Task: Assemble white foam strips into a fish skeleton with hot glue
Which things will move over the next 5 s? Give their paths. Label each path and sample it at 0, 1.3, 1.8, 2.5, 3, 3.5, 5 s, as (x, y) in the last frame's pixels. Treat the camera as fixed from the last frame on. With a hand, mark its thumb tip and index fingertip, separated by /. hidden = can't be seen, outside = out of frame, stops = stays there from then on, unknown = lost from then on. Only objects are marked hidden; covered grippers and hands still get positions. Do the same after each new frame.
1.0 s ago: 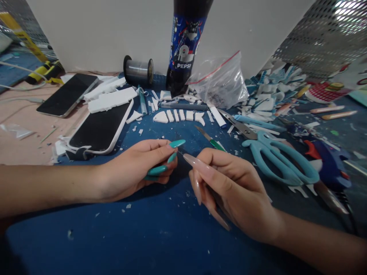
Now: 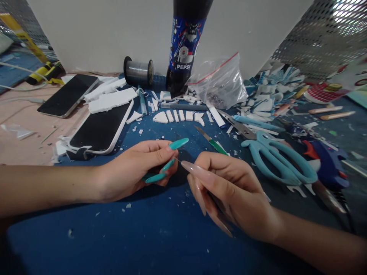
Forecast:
thin clear fishing line: (180, 160) (179, 161) (175, 163) (180, 170) (180, 171) (210, 199) (213, 197)
left hand: (180, 148)/(167, 165) (180, 146)/(165, 165) (182, 147)/(169, 168) (169, 158)/(152, 183) (172, 154)/(159, 178) (195, 218)/(176, 197) (193, 192)/(178, 201)
right hand: (193, 165)/(206, 196) (188, 166)/(199, 190) (182, 167)/(193, 189) (204, 144)/(188, 183) (185, 167)/(194, 189) (195, 135)/(199, 156) (203, 135)/(208, 156)

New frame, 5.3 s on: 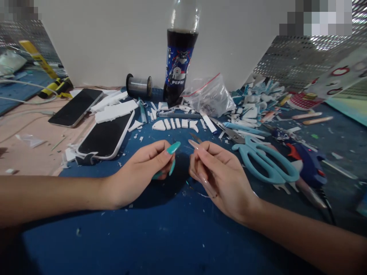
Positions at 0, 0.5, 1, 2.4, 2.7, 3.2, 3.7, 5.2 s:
thin clear fishing line: (203, 194) (184, 156) (185, 161) (180, 160) (176, 163) (173, 154) (175, 160) (193, 187)
left hand: (173, 146)/(166, 163) (176, 149)/(167, 162) (176, 152)/(169, 165) (178, 150)/(169, 169) (175, 157)/(166, 172) (150, 122)/(151, 142) (166, 154)/(158, 169) (176, 143)/(163, 159)
right hand: (196, 144)/(199, 164) (194, 151)/(197, 173) (192, 159)/(197, 178) (184, 156)/(188, 176) (173, 168)/(175, 186) (184, 158)/(192, 184) (183, 163)/(193, 188) (198, 147)/(193, 165)

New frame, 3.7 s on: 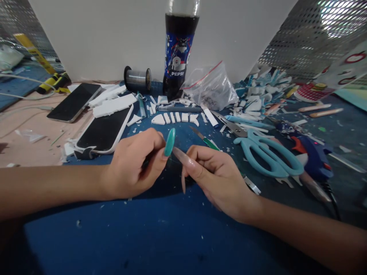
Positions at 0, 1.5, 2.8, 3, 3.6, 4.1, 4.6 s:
thin clear fishing line: (173, 153) (192, 180) (184, 156) (183, 155) (179, 152) (174, 150) (175, 151)
left hand: (164, 147)/(156, 162) (175, 136)/(162, 153) (177, 150)/(167, 163) (177, 149)/(164, 163) (179, 144)/(167, 163) (167, 144)/(158, 160) (157, 140)/(151, 153)
right hand: (181, 155)/(192, 181) (198, 140)/(192, 158) (194, 157)/(195, 172) (192, 160)/(197, 175) (185, 156)/(187, 174) (182, 148)/(187, 173) (194, 144)/(178, 168)

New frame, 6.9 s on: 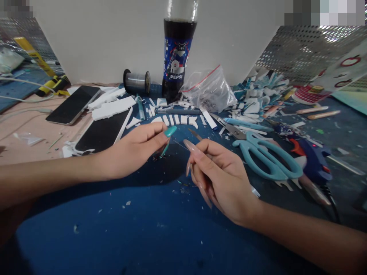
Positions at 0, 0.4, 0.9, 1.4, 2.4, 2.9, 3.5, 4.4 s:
thin clear fishing line: (180, 144) (180, 154) (180, 151) (181, 151) (181, 151) (179, 150) (178, 149) (182, 149)
left hand: (171, 134)/(159, 147) (171, 141)/(162, 155) (172, 143)/(163, 157) (172, 142)/(164, 156) (172, 143)/(164, 158) (175, 140)/(163, 159) (170, 138)/(161, 156) (171, 141)/(161, 154)
right hand: (189, 144)/(193, 166) (190, 149)/(196, 178) (190, 147)/(198, 175) (189, 148)/(199, 176) (191, 147)/(200, 174) (186, 149)/(193, 173) (186, 146)/(189, 165) (192, 144)/(196, 166)

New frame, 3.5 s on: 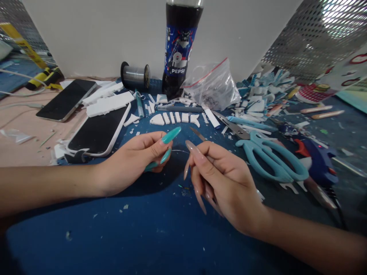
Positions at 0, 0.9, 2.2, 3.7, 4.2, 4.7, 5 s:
left hand: (171, 137)/(161, 158) (172, 141)/(162, 155) (174, 142)/(160, 157) (174, 140)/(163, 158) (174, 141)/(164, 156) (174, 145)/(160, 162) (162, 134)/(150, 156)
right hand: (189, 147)/(192, 167) (196, 145)/(200, 169) (198, 148)/(202, 176) (191, 151)/(194, 176) (186, 156)/(192, 180) (185, 154)/(189, 178) (183, 149)/(184, 175)

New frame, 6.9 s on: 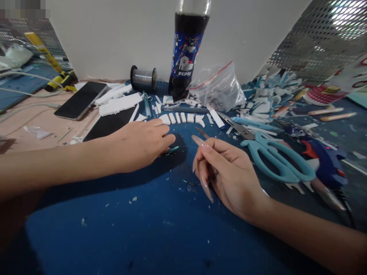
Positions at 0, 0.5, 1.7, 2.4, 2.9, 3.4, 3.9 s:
thin clear fishing line: (188, 142) (189, 142) (192, 151) (191, 151) (189, 152) (187, 155) (180, 149)
left hand: (164, 145)/(159, 148) (163, 149)/(160, 152) (182, 145)/(174, 161) (182, 145)/(176, 159) (180, 144)/(174, 159) (184, 147)/(175, 160) (168, 132)/(162, 149)
right hand: (197, 142)/(201, 164) (197, 141)/(201, 164) (208, 148)/(204, 171) (203, 148)/(201, 169) (200, 150)/(201, 172) (195, 157)/(200, 179) (187, 156)/(190, 179)

